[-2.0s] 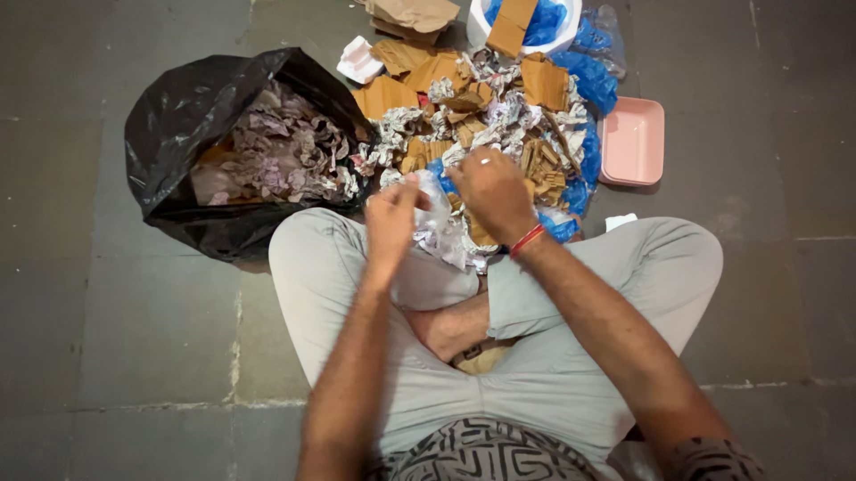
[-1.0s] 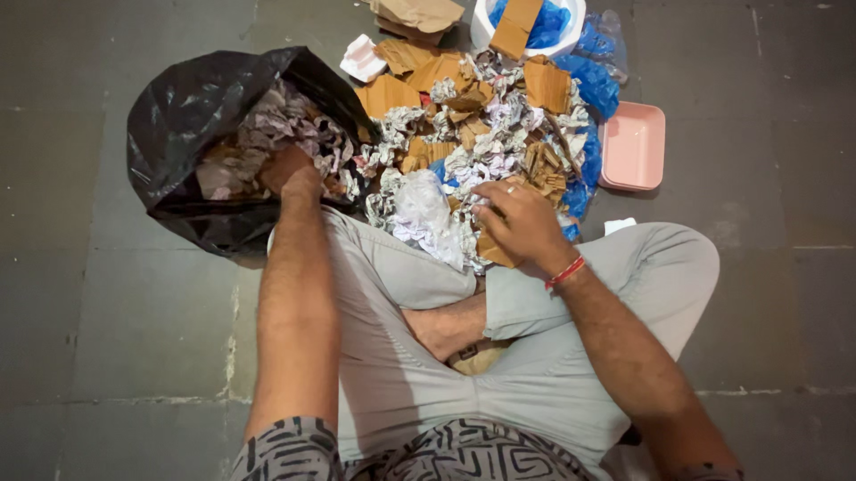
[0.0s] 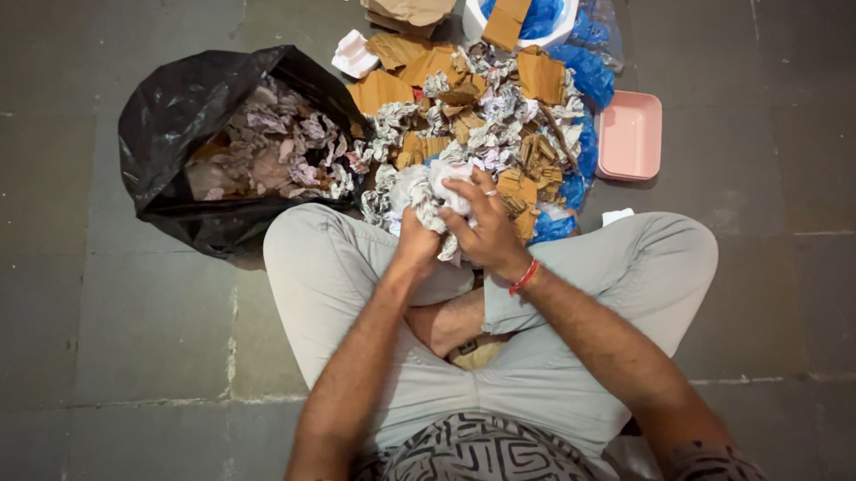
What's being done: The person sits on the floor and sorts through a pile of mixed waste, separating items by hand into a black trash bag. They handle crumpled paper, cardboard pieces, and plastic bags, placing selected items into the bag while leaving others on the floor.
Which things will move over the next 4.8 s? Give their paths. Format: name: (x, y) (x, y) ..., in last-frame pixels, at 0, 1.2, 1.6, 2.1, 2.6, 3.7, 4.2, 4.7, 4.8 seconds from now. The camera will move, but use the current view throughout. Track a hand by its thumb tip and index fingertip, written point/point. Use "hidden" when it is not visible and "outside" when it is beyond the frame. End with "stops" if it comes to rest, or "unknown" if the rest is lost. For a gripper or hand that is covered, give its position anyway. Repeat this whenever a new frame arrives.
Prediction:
translucent white plastic bag: (411, 187) (411, 187) (411, 187) (423, 208) (415, 236) stops
wad of white tissue and newspaper: (441, 194) (493, 208) (443, 195) (469, 184) (454, 190) hidden hidden hidden hidden
crumpled white paper: hidden hidden hidden hidden (261, 110) (437, 216) (416, 219) (457, 171) hidden
left hand: (446, 205)/(451, 195) (507, 212)/(490, 174) (436, 168)/(446, 176) (426, 173)/(429, 163) (286, 149)/(260, 120) (419, 205)/(431, 190) (380, 190)/(433, 193) (370, 157)/(369, 151) (367, 160)/(350, 144)
right hand: (438, 212)/(443, 181) (486, 196)/(484, 196) (456, 214)/(447, 179) (468, 200)/(460, 189) (457, 202)/(459, 177) (446, 213)/(431, 185) (417, 242)/(397, 216) (461, 204)/(450, 194) (445, 224)/(450, 212)

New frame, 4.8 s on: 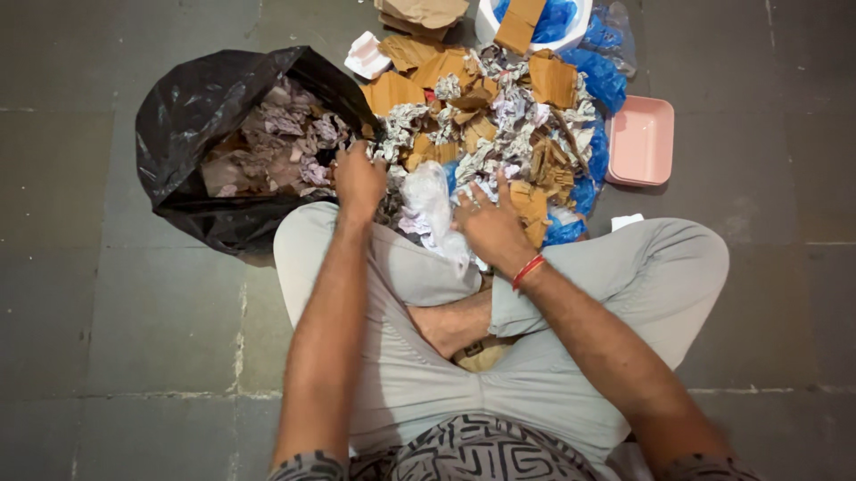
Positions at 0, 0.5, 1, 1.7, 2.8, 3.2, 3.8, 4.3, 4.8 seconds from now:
black trash bag: (246, 147) (246, 147) (246, 149) (244, 150) (248, 155) (208, 156) (200, 188) (236, 192) (210, 158)
left hand: (379, 160)/(363, 144) (413, 168)/(416, 166) (380, 166)/(365, 162) (357, 144)/(342, 151) (323, 207)/(318, 202) (284, 187)/(266, 202) (277, 286)/(267, 289) (137, 155)/(136, 138) (56, 114)/(73, 112)
right hand: (455, 225)/(460, 214) (462, 203)/(460, 184) (464, 204)/(461, 188) (463, 204)/(461, 191) (381, 191)/(377, 141) (313, 161)/(303, 155) (348, 198)/(331, 195) (321, 201)/(303, 191) (324, 115)/(300, 59)

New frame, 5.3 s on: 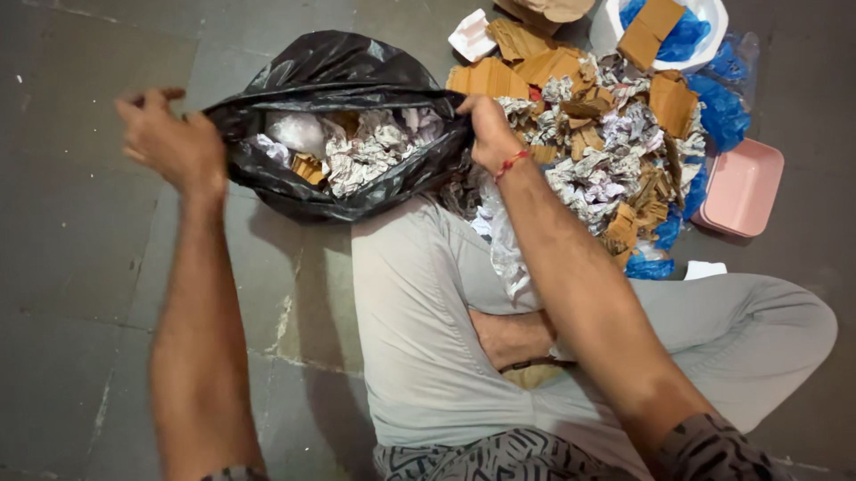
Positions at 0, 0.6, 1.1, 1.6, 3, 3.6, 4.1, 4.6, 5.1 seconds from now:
black trash bag: (337, 127) (350, 135) (351, 113) (348, 123) (409, 151) (409, 151) (409, 151) (409, 151) (392, 131)
translucent white plastic bag: (506, 247) (506, 247) (506, 247) (506, 247) (506, 247) (570, 260) (548, 187) (676, 257) (676, 257)
white plastic wad: (297, 132) (297, 132) (297, 132) (297, 132) (618, 237) (659, 204) (628, 216) (663, 217) (663, 217)
left hand: (178, 108)/(160, 92) (330, 156)/(321, 160) (297, 45)/(282, 45) (310, 166)/(286, 130) (599, 218)/(595, 197) (562, 198)/(557, 188) (519, 217)/(514, 186) (498, 183)/(487, 186) (398, 84)/(385, 80)
right hand: (459, 106)/(452, 103) (504, 78)/(516, 86) (537, 99)/(535, 107) (443, 108)/(446, 98) (627, 240)/(622, 204) (656, 213)/(657, 194) (576, 237)/(607, 207) (613, 228)/(621, 208) (607, 231)/(614, 208)

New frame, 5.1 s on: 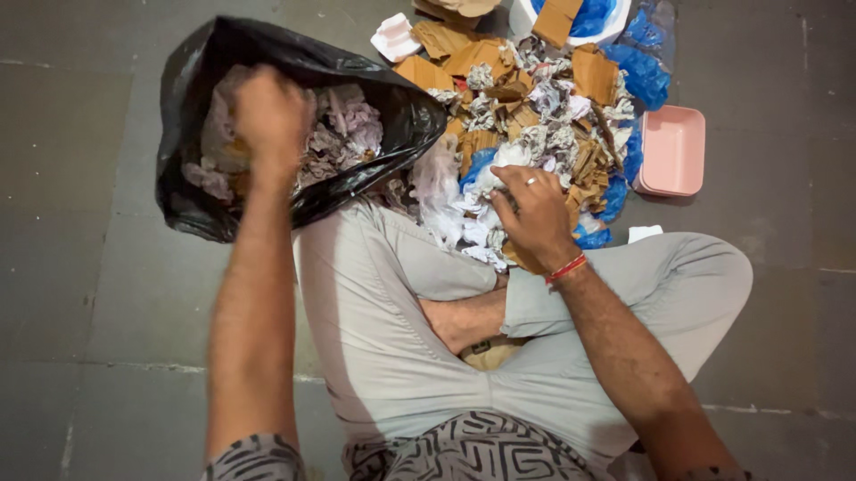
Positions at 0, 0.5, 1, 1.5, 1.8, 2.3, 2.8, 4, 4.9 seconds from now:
translucent white plastic bag: (436, 187) (436, 187) (436, 187) (436, 187) (436, 187) (449, 195) (465, 173) stops
crumpled lilac paper: (350, 112) (380, 102) (487, 208) (467, 222) (461, 210) (465, 219) (468, 228) (467, 244) (467, 244)
flat white scrap: hidden hidden (358, 123) (358, 123) (358, 123) (358, 123) hidden (464, 214) (464, 214)
left hand: (287, 87)/(275, 85) (378, 114)/(357, 97) (483, 205)/(492, 193) (450, 185)/(468, 179) (433, 180)/(476, 186) (383, 153)/(381, 152) (368, 115)/(359, 124) (317, 128)/(316, 124) (470, 212)/(476, 209)
right hand: (495, 194)/(496, 171) (502, 188)/(505, 165) (489, 208)/(491, 186) (459, 241)/(457, 186) (466, 234)/(446, 197) (468, 241)/(458, 230) (473, 214)/(469, 202) (479, 223)/(469, 209) (481, 215)/(477, 186)

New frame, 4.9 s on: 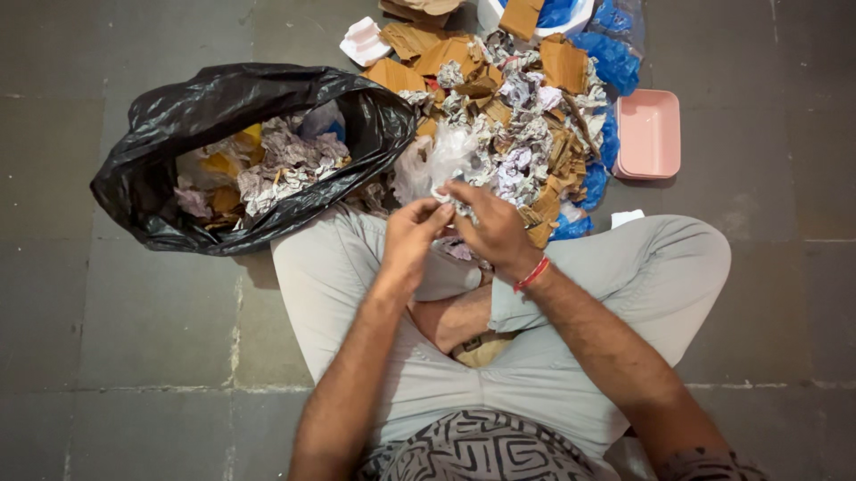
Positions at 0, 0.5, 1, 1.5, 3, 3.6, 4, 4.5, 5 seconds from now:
crumpled newspaper scrap: (456, 204) (469, 192) hidden hidden hidden hidden hidden hidden hidden
crumpled newspaper scrap: hidden hidden hidden hidden (434, 210) (435, 208) (461, 193) hidden hidden
crumpled lilac paper: hidden hidden hidden (307, 138) (307, 138) (307, 138) (307, 138) (380, 172) (457, 207)
left hand: (445, 211)/(451, 208) (370, 183)/(369, 179) (281, 141)/(278, 137) (435, 199)/(439, 192) (433, 202)/(438, 202) (422, 194)/(441, 196) (340, 141)/(332, 136) (330, 136)/(313, 125) (445, 204)/(452, 183)
right hand: (454, 214)/(447, 185) (457, 221)/(453, 216) (454, 220)/(450, 199) (443, 224)/(451, 184) (437, 229)/(443, 189) (449, 226)/(435, 202) (466, 218)/(463, 215) (464, 195)/(460, 186) (442, 229)/(451, 185)

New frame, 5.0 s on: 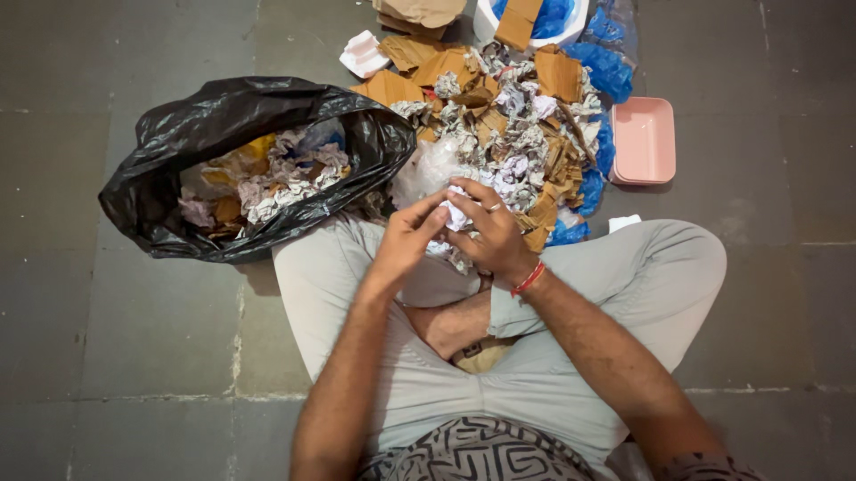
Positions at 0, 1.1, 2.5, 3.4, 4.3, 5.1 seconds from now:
black trash bag: (254, 167) (254, 167) (254, 167) (254, 167) (248, 144) (245, 154)
translucent white plastic bag: (424, 171) (424, 171) (424, 171) (418, 174) (401, 164) (401, 164)
crumpled newspaper piece: (329, 160) (363, 157) hidden hidden hidden hidden
blue plastic bag: (325, 138) (325, 138) (325, 138) (325, 138) (325, 138) (376, 189)
left hand: (446, 208)/(452, 187) (363, 167)/(364, 158) (316, 124)/(299, 107) (385, 209)/(383, 198) (277, 109)/(269, 100) (324, 189)/(324, 172)
right hand: (443, 232)/(451, 189) (468, 194)/(474, 165) (479, 175)/(508, 134) (419, 229)/(418, 191) (434, 231)/(433, 216) (434, 234)/(453, 170)

